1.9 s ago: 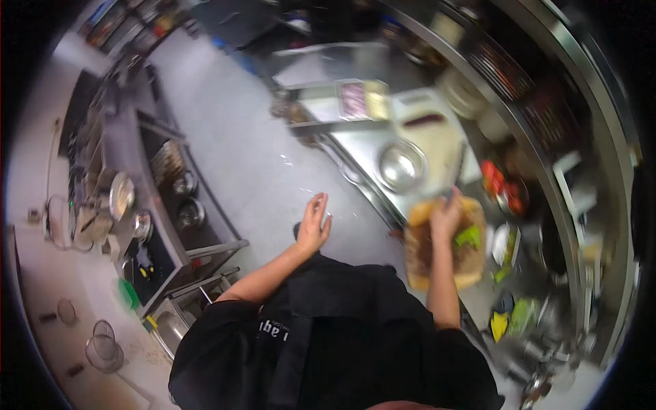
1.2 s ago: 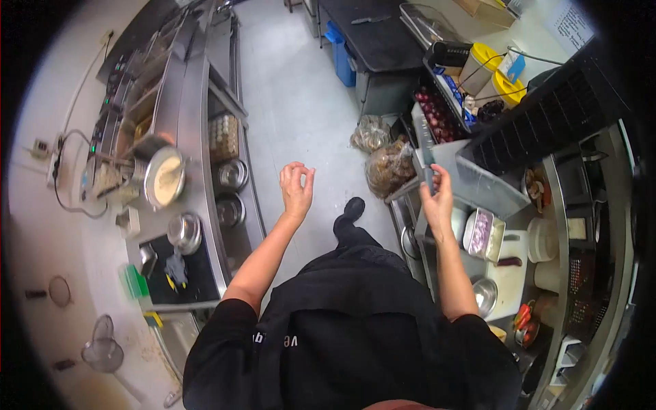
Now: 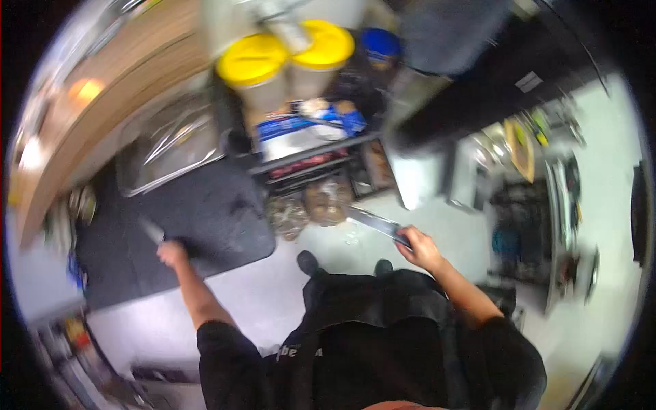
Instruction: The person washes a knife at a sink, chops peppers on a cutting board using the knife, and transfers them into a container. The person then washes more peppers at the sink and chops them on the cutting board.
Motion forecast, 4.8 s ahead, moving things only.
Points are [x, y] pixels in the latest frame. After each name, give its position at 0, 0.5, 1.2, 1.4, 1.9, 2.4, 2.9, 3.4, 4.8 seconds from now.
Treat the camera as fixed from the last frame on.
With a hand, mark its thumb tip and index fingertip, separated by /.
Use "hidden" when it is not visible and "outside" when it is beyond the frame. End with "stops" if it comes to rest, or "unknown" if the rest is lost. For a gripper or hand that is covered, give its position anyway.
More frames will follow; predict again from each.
large knife with gray handle: [380, 225] [511, 264] [547, 267] [548, 278] [539, 310] [533, 351] [535, 352] [538, 350] [531, 342]
kitchen knife with gray handle: [155, 233] [225, 261] [551, 174] [548, 157] hidden hidden hidden hidden hidden
left hand: [172, 245]/[168, 249] [270, 268]/[257, 269] [544, 183]/[545, 174] [542, 163]/[541, 158] [551, 195]/[557, 191] [534, 332]/[534, 337] [515, 350]/[520, 352] [521, 353]/[522, 354] [518, 351]/[517, 352]
right hand: [400, 243]/[403, 234] [495, 272]/[499, 266] [531, 280]/[534, 281] [535, 288]/[536, 290] [525, 311]/[527, 316] [520, 346]/[520, 351] [525, 345]/[524, 349] [530, 341]/[528, 346] [525, 333]/[521, 336]

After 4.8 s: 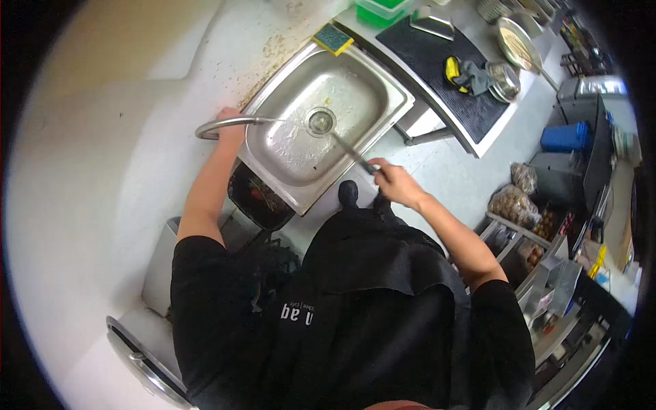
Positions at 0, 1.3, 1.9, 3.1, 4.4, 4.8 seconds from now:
large knife with gray handle: [357, 158] [422, 393] outside stops
kitchen knife with gray handle: hidden [424, 392] [424, 392] [426, 392] [462, 382] [463, 382]
left hand: [238, 120]/[236, 118] [509, 321]/[510, 321] [474, 352]/[478, 352] [470, 370]/[472, 368] [464, 367]/[467, 369] [465, 366]/[467, 368]
right hand: [377, 177]/[374, 163] [411, 382]/[409, 387] [417, 401]/[412, 405] [422, 394]/[417, 392] [454, 378]/[453, 376] [456, 378]/[454, 375]

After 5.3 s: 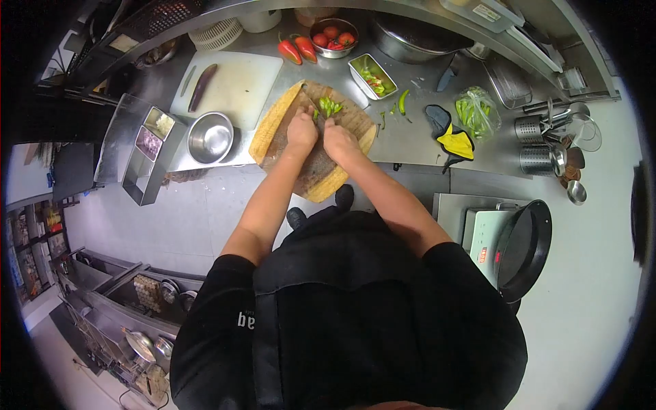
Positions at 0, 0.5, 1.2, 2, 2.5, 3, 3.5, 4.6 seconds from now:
left hand: [310, 119]/[311, 109] [309, 118]/[310, 109] [312, 109]/[307, 113] [307, 116]/[308, 112] [308, 118]/[306, 115] [308, 117]/[304, 121] [309, 111]/[305, 115] [308, 117]/[308, 111]
right hand: [332, 130]/[332, 129] [334, 138]/[336, 135] [339, 140]/[339, 140] [335, 141]/[336, 139] [338, 145]/[337, 144] [334, 143]/[334, 142] [337, 141]/[340, 138] [338, 141]/[339, 139]

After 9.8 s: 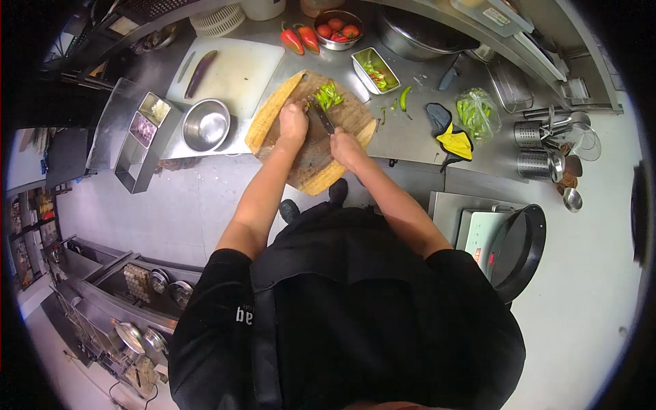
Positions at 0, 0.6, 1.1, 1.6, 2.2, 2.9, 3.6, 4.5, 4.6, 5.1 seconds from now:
kitchen knife with gray handle: [324, 120] [318, 119] [322, 119] [322, 120] [331, 124] [328, 138] [336, 114] [397, 72] [400, 78] [403, 72]
wooden cutting board: [311, 132] [311, 132] [311, 132] [311, 132] [311, 132] [310, 132] [301, 122] [304, 128] [303, 132] [312, 130]
pile of chopped green pepper: [329, 96] [329, 96] [329, 96] [329, 96] [329, 96] [329, 96] [329, 84] [377, 72] stops
left hand: [304, 105]/[305, 104] [303, 108]/[304, 106] [301, 107]/[303, 104] [301, 107]/[303, 105] [319, 98]/[318, 92] [276, 169]/[261, 172] [277, 171]/[278, 157] [276, 172]/[277, 158] [277, 175]/[277, 162] [287, 166]/[287, 158]
right hand: [332, 136]/[336, 136] [327, 132]/[332, 133] [333, 134]/[338, 134] [331, 134]/[336, 136] [339, 139]/[344, 141] [348, 157]/[352, 146] [357, 139]/[359, 126] [409, 93]/[411, 94] [410, 93]/[412, 95] [415, 77]/[414, 77]

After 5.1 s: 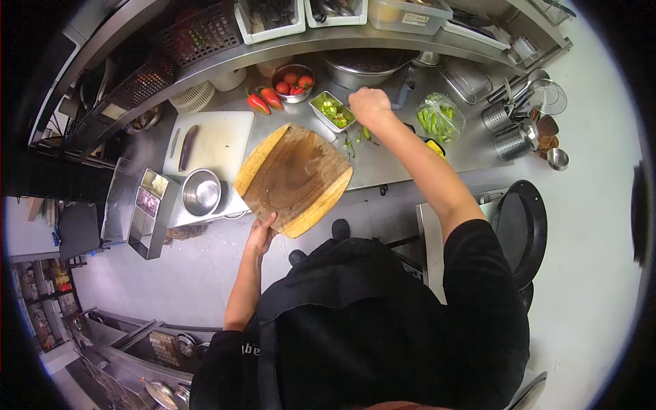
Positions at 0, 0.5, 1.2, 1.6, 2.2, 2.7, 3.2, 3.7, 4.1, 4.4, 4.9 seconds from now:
kitchen knife with gray handle: [348, 106] [331, 134] [311, 166] [327, 158] [318, 161] stops
curved green chili pepper: [367, 133] [374, 127] [383, 119] [303, 152] stops
left hand: [274, 215]/[275, 209] [266, 182]/[257, 198] [377, 125]/[372, 120] [302, 161]/[300, 153] [298, 156]/[297, 153] [300, 159]/[302, 144] [301, 157]/[301, 150] stops
right hand: [360, 107]/[360, 107] [363, 123]/[366, 121] [327, 187]/[326, 176] [337, 177]/[341, 174] [327, 175]/[333, 174] [326, 173]/[331, 174] [321, 170]/[327, 171] [325, 173]/[331, 174] [319, 171]/[325, 171] [326, 174]/[333, 175] [322, 173]/[329, 175]

